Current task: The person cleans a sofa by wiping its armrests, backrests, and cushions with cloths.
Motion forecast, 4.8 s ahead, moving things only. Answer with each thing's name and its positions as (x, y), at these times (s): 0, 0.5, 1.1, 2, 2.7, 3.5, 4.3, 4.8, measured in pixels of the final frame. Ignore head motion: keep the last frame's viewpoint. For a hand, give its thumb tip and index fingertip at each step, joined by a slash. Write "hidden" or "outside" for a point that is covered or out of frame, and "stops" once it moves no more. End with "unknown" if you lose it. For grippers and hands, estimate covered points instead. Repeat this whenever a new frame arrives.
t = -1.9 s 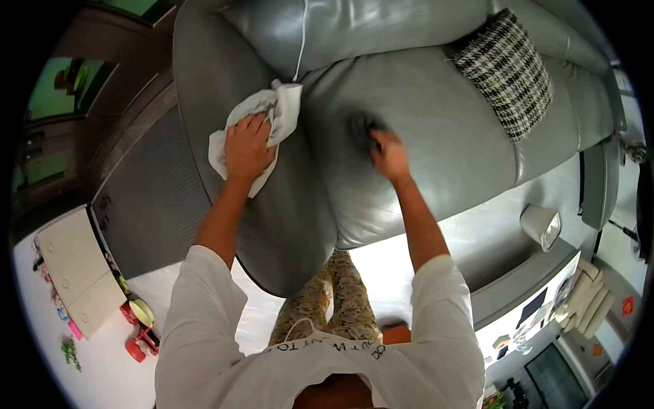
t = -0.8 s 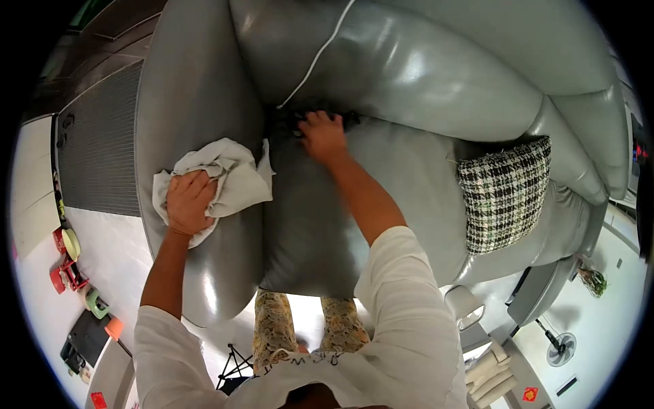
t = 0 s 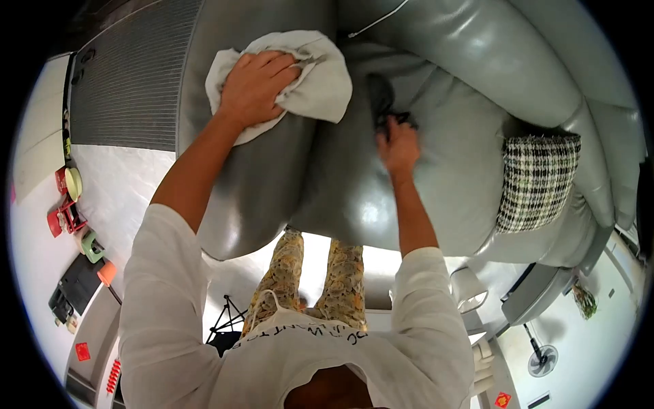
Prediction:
white cloth: (284, 80) (284, 83) (305, 79) (297, 78) (293, 76) (394, 74) (349, 62) (311, 191)
dark gray and green cloth: (388, 110) (289, 242) (448, 175) (422, 68) (408, 77) (481, 116) stops
left hand: (283, 93)/(297, 72) (287, 91)/(300, 71) (294, 84)/(298, 62) (285, 93)/(293, 65) (284, 92)/(294, 69) (402, 83)/(411, 63) (358, 56)/(347, 49) (320, 202)/(308, 194)
right hand: (380, 137)/(390, 121) (283, 252)/(282, 248) (460, 176)/(461, 171) (442, 88)/(438, 75) (410, 88)/(406, 78) (487, 135)/(498, 124) stops

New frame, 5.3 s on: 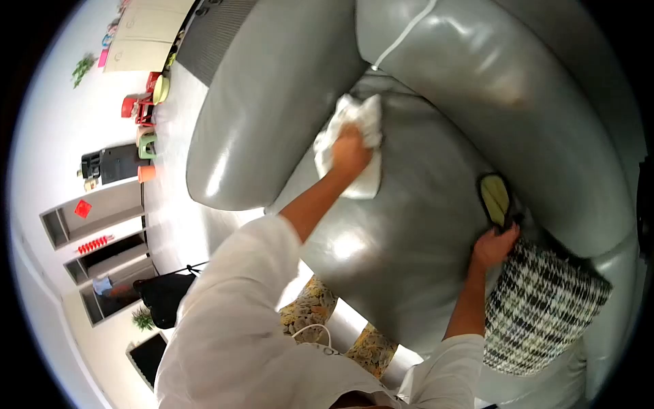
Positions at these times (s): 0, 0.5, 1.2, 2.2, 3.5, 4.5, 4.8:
white cloth: (350, 145) (418, 270) (400, 215) (384, 327) (475, 304) (363, 318) (262, 248)
dark gray and green cloth: (499, 204) (464, 281) (420, 325) (463, 366) (562, 280) (383, 359) (451, 305)
left hand: (366, 150)/(359, 133) (430, 288)/(439, 279) (396, 235)/(414, 225) (374, 328)/(390, 311) (469, 310)/(483, 307) (358, 325)/(369, 322) (262, 244)/(255, 234)
right hand: (496, 228)/(514, 222) (453, 295)/(468, 278) (422, 324)/(438, 320) (460, 373)/(474, 362) (545, 294)/(554, 287) (387, 354)/(396, 353) (423, 321)/(437, 315)

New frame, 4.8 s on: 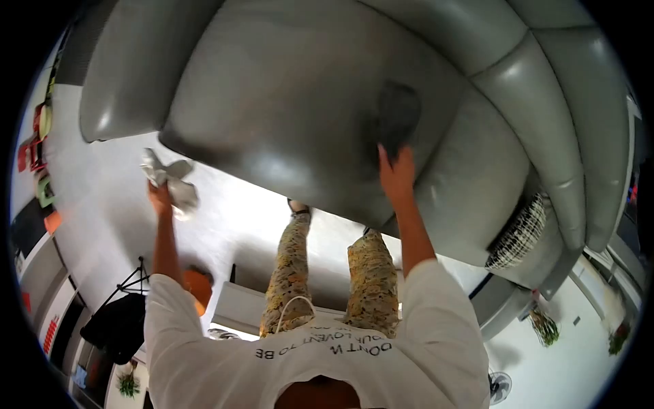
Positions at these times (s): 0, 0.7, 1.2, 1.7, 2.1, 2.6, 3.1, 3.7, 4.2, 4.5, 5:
white cloth: (171, 184) (383, 212) (337, 118) (327, 117) (327, 118) (328, 119) (329, 118) (332, 121) (334, 123) (362, 122) (475, 202)
dark gray and green cloth: (396, 121) (382, 263) (475, 150) (427, 135) (501, 130) (518, 155) (467, 202) (302, 213) (437, 258) (456, 264) (421, 254)
left hand: (169, 177)/(159, 171) (385, 229)/(394, 214) (340, 129)/(353, 107) (335, 128)/(339, 105) (334, 128)/(336, 106) (338, 123)/(337, 104) (339, 128)/(344, 105) (336, 132)/(347, 109) (336, 129)/(346, 108) (363, 121)/(377, 104) (466, 217)/(481, 209)
right hand: (377, 149)/(387, 142) (386, 257)/(383, 250) (468, 164)/(473, 152) (427, 145)/(422, 134) (513, 144)/(511, 134) (508, 155)/(515, 152) (465, 209)/(471, 201) (324, 206)/(319, 197) (449, 256)/(448, 247) (468, 263)/(466, 256) (435, 254)/(426, 249)

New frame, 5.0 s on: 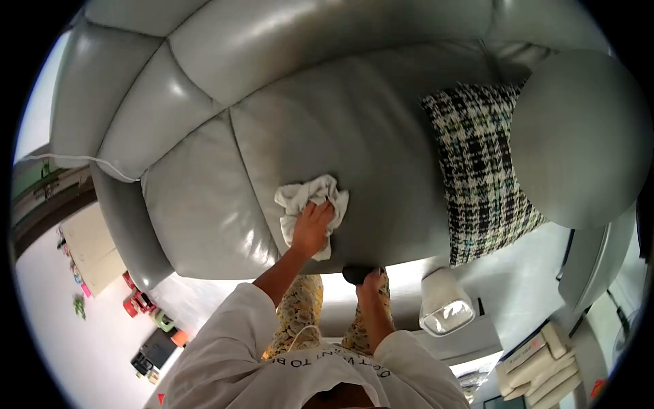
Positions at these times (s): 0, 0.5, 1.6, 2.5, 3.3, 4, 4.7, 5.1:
white cloth: (312, 210) (276, 216) (253, 181) (258, 185) (258, 187) (257, 188) (257, 185) (264, 184)
dark gray and green cloth: (361, 274) (360, 82) (306, 72) (274, 91) (223, 114) (158, 120) (129, 83) hidden
left hand: (321, 229)/(331, 207) (277, 231)/(271, 209) (261, 187)/(249, 170) (266, 179)/(260, 169) (263, 179)/(259, 169) (264, 181)/(258, 170) (266, 183)/(257, 170) (274, 184)/(262, 170)
right hand: (381, 265)/(374, 262) (354, 95)/(367, 87) (328, 85)/(312, 82) (267, 101)/(273, 97) (228, 103)/(224, 101) (155, 106)/(152, 110) (137, 77)/(131, 74) unknown

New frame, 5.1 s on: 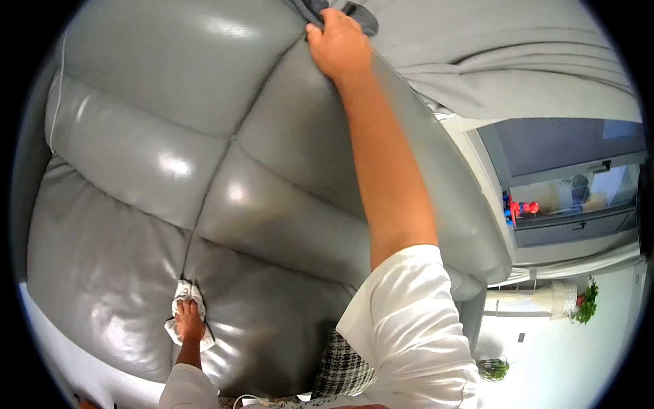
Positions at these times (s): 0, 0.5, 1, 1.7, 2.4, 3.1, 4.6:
dark gray and green cloth: (332, 14) (468, 160) (470, 183) (396, 143) (450, 223) (222, 159) (257, 206)
right hand: (312, 30)/(322, 19) (467, 173)/(472, 168) (465, 182)/(464, 189) (390, 159)/(403, 135) (450, 217)/(450, 221) (221, 174)/(216, 160) (244, 214)/(254, 204)

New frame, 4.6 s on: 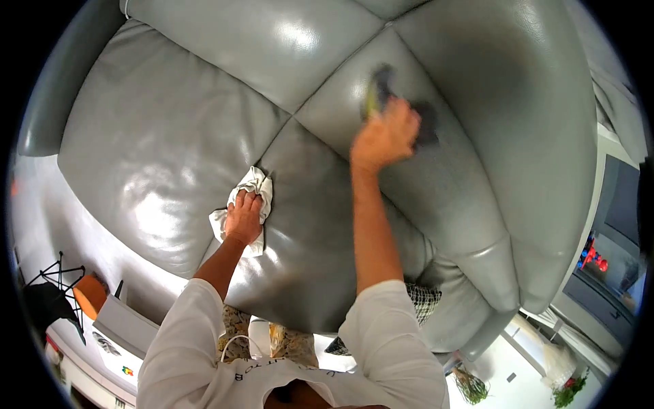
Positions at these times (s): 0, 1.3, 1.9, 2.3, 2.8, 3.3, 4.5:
white cloth: (245, 210) (245, 208) (244, 209) (247, 208) (238, 205) (237, 202) (189, 319)
dark gray and green cloth: (399, 107) (451, 269) (394, 178) (281, 135) (393, 219) (426, 247) (221, 267)
left hand: (257, 222)/(258, 197) (249, 215)/(254, 193) (256, 219)/(258, 195) (255, 220)/(258, 197) (242, 213)/(246, 189) (244, 211)/(244, 190) (192, 320)/(181, 305)
right hand: (379, 111)/(394, 104) (462, 274)/(459, 271) (371, 173)/(386, 170) (276, 154)/(278, 140) (394, 236)/(396, 223) (426, 252)/(432, 250) (219, 280)/(214, 275)

